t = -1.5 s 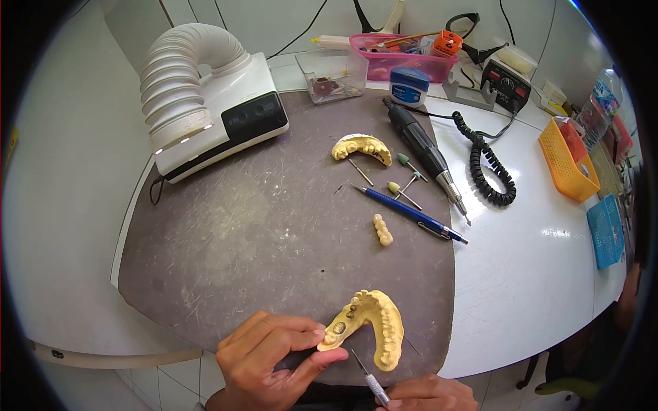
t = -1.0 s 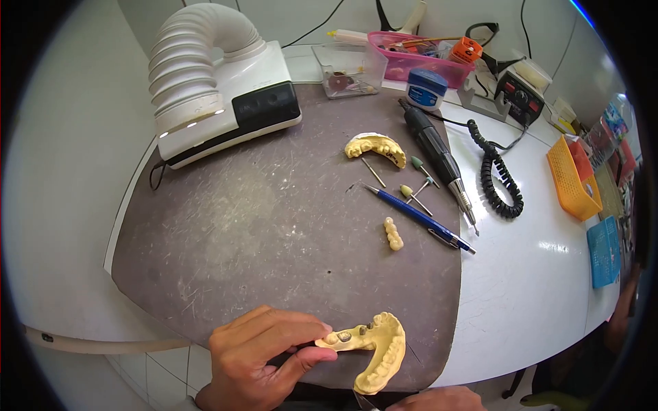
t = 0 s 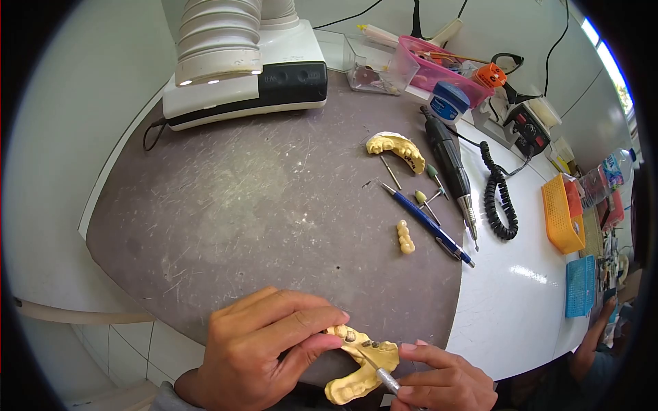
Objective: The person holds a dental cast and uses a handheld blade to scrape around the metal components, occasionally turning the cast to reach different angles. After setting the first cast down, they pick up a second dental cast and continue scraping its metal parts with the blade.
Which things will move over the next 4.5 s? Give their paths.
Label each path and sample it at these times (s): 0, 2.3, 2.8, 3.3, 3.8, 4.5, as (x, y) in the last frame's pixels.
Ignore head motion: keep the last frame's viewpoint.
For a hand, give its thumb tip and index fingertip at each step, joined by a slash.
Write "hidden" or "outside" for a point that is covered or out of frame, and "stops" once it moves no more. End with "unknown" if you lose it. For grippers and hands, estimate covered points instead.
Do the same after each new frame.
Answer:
yellow dental cast with metal posts: (374, 360) hidden (366, 363) (367, 362) (385, 356) (396, 351)
metal-handled scalpel blade: (394, 385) (385, 379) (385, 379) (384, 379) (419, 380) (418, 376)
right hand: (392, 394)/(411, 387) (367, 405)/(397, 387) (366, 401)/(399, 387) (367, 403)/(395, 387) (407, 394)/(429, 380) (402, 383)/(427, 375)

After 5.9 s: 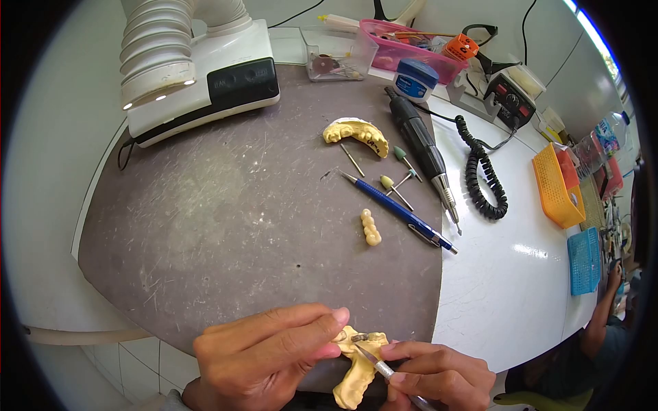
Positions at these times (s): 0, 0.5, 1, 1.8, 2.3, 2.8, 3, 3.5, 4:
right hand: (369, 400)/(401, 378) (368, 399)/(404, 380) (373, 392)/(408, 381) (386, 388)/(413, 386) (381, 381)/(403, 384) (377, 382)/(400, 382) (375, 384)/(400, 380) stops

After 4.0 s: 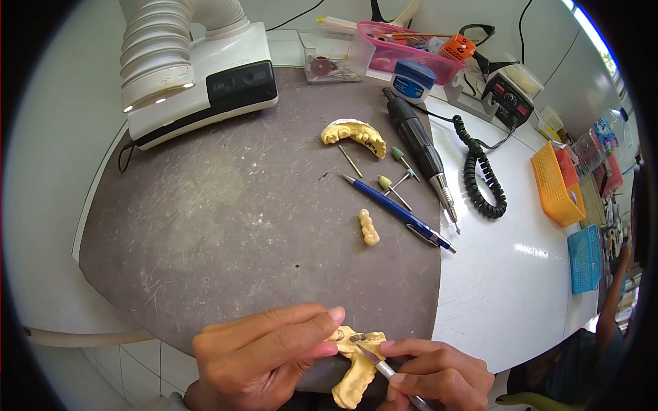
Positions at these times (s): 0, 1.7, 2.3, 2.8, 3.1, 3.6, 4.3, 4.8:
metal-handled scalpel blade: (394, 378) (391, 379) (390, 383) stops
left hand: (345, 339)/(335, 311) (345, 341)/(333, 312) (339, 350)/(332, 325) (340, 357)/(331, 330) (337, 364)/(331, 338) stops
right hand: (377, 388)/(404, 382) (380, 382)/(404, 381) (376, 384)/(400, 388) (378, 386)/(399, 387) (373, 392)/(397, 391) (373, 392)/(394, 393) (373, 387)/(393, 392) (381, 385)/(400, 392)

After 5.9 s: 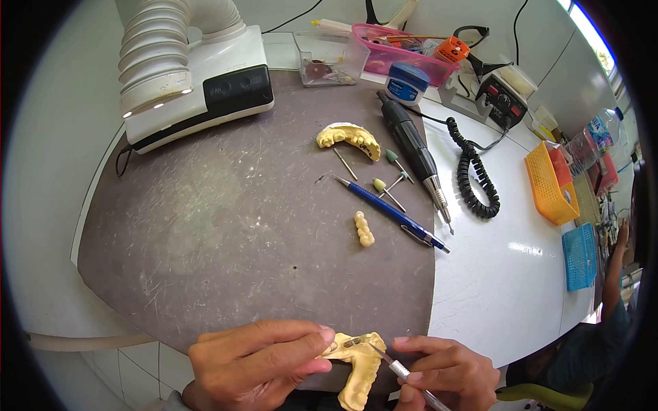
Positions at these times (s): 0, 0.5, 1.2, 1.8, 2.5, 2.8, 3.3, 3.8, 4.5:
metal-handled scalpel blade: (409, 379) (394, 381) (390, 379) (391, 379) (395, 377) (398, 377) (405, 377) (396, 378) (391, 380)
right hand: (403, 377)/(418, 380) (385, 384)/(409, 384) (378, 383)/(402, 383) (380, 383)/(402, 386) (388, 379)/(409, 384) (387, 380)/(411, 384) (394, 373)/(416, 379) (384, 385)/(406, 383) (374, 387)/(402, 383)

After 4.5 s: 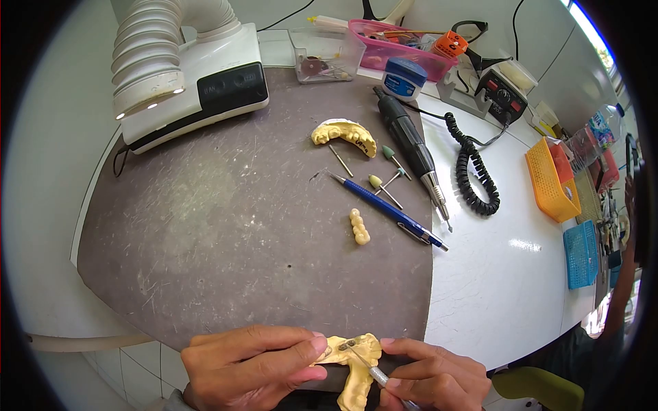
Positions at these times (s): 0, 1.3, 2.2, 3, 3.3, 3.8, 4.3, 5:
right hand: (369, 389)/(397, 385) (373, 387)/(398, 388) (378, 391)/(404, 388) (369, 392)/(395, 385) (371, 390)/(398, 388) (380, 382)/(402, 387) (386, 382)/(405, 389) (395, 378)/(408, 388)

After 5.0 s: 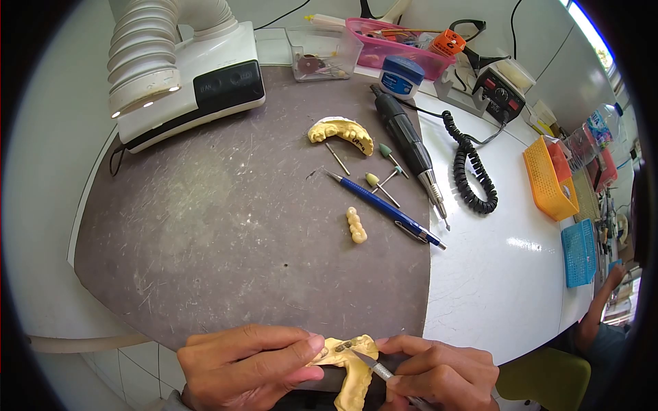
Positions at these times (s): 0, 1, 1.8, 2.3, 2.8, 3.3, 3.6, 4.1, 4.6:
yellow dental cast with metal posts: (357, 361) (357, 360) (355, 360) (355, 362) (357, 359) (351, 369) (346, 372) (355, 374) (358, 375)
metal-handled scalpel blade: (391, 379) (400, 377) (395, 376) (400, 378) outside (456, 395) (444, 384) (450, 395) (453, 389)
left hand: (324, 366)/(318, 341) (328, 361)/(315, 336) (328, 362)/(316, 334) (329, 362)/(315, 335) (328, 359)/(309, 331) (339, 357)/(326, 313) outside/(336, 307) (359, 384)/(383, 305) (359, 383)/(396, 309)
right hand: (392, 378)/(406, 387) (396, 377)/(411, 384) (386, 380)/(410, 383) (391, 379)/(409, 384) outside (416, 376)/(425, 353) (408, 368)/(419, 349) (406, 389)/(418, 377) (398, 384)/(408, 372)

